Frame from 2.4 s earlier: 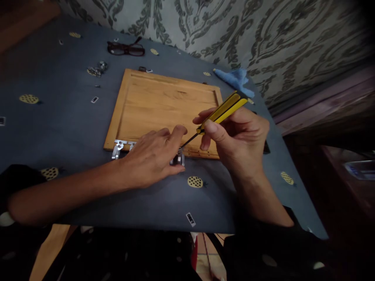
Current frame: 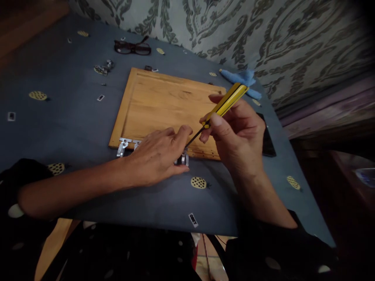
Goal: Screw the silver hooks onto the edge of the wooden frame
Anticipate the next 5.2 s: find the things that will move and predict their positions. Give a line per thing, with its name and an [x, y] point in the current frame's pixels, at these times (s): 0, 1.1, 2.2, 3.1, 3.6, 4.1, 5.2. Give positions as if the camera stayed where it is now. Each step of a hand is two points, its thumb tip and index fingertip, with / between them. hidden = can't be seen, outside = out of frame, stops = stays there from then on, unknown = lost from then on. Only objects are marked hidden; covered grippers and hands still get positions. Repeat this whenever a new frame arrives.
yellow and black screwdriver: [223, 107] [226, 111] [228, 111] [222, 104] [229, 110] [230, 113] [234, 116]
right hand: [207, 117]/[210, 102] [205, 122]/[211, 120] [203, 124]/[216, 121] [203, 118]/[207, 118] [201, 124]/[216, 123] [196, 129]/[216, 126] [198, 128]/[216, 126]

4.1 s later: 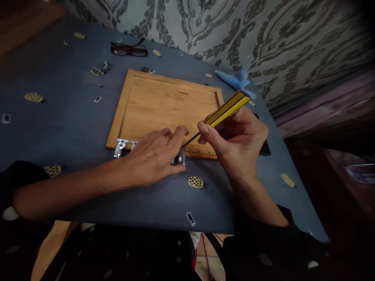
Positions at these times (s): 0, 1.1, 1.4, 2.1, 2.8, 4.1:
yellow and black screwdriver: [223, 112] [227, 115] [225, 116] [226, 116] [235, 110] [222, 110]
left hand: [182, 166]/[185, 138] [181, 165]/[185, 139] [181, 166]/[185, 139] [181, 166]/[185, 138] [181, 166]/[184, 138] [157, 139]/[162, 123]
right hand: [191, 128]/[210, 125] [193, 127]/[210, 125] [190, 131]/[207, 124] [193, 139]/[201, 128] [195, 123]/[208, 125] [189, 128]/[201, 127]

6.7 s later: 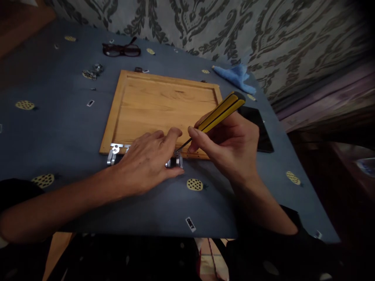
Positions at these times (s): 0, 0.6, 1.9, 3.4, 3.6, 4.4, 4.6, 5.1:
yellow and black screwdriver: [217, 116] [215, 118] [221, 115] hidden [310, 160] [136, 67] [128, 61] [112, 49]
left hand: [180, 168]/[179, 139] [180, 169]/[179, 138] [179, 168]/[178, 139] [177, 168]/[179, 139] [178, 169]/[179, 139] [182, 172]/[179, 144] [182, 173]/[179, 143] [173, 171]/[175, 146]
right hand: [181, 135]/[197, 128] [193, 131]/[192, 126] [193, 127]/[196, 125] unknown

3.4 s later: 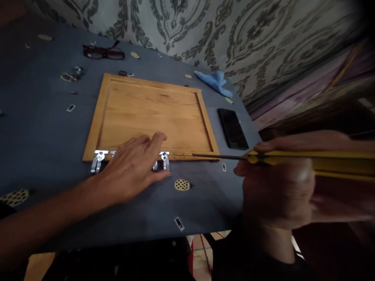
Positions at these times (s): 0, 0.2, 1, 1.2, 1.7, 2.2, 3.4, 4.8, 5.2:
yellow and black screwdriver: hidden [267, 157] [118, 70] [110, 63] [93, 50] [79, 48] [173, 85] [78, 87] [118, 76]
left hand: [164, 169]/[164, 141] [165, 170]/[164, 142] [168, 173]/[165, 146] [169, 174]/[165, 146] [161, 173]/[162, 148] [168, 177]/[164, 144] [169, 173]/[165, 144] [173, 165]/[173, 157] [180, 170]/[176, 150]

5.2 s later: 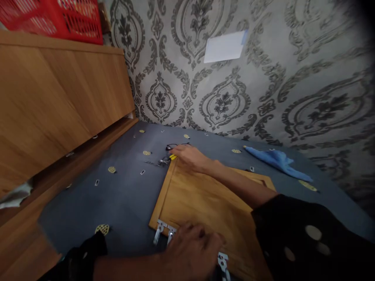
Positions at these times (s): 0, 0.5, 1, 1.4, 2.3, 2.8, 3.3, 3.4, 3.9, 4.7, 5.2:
yellow and black screwdriver: [173, 157] [202, 169] [291, 219] outside [267, 262] [256, 253] [262, 255] [262, 256] [264, 264] [265, 268] [262, 262]
left hand: [226, 279]/[221, 242] outside/[220, 246] outside/[219, 244] outside/[221, 247] stops
right hand: [177, 160]/[171, 156] [200, 173]/[199, 170] [270, 210]/[264, 207] outside/[296, 268] [246, 257]/[243, 248] [237, 257]/[234, 245] [235, 254]/[241, 252] [232, 254]/[241, 254] [237, 267]/[243, 272] [232, 268]/[242, 263] [238, 265]/[236, 252]

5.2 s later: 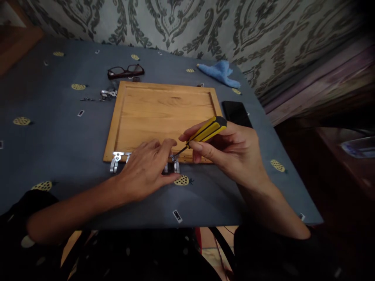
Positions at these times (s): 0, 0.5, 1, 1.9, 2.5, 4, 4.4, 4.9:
yellow and black screwdriver: [205, 133] [204, 138] [202, 136] [202, 133] [203, 135] [201, 135] [198, 131] [197, 137]
left hand: [177, 172]/[173, 149] [176, 171]/[172, 151] [177, 172]/[173, 150] [177, 172]/[173, 149] [177, 171]/[174, 148] [180, 174]/[175, 151] [182, 179]/[174, 148] [181, 177]/[174, 148]
right hand: [186, 145]/[185, 137] [180, 147]/[186, 135] [179, 147]/[188, 142] [189, 145]/[184, 134] [187, 150]/[187, 149] [181, 140]/[183, 141] [187, 141]/[192, 158] [180, 139]/[186, 146]

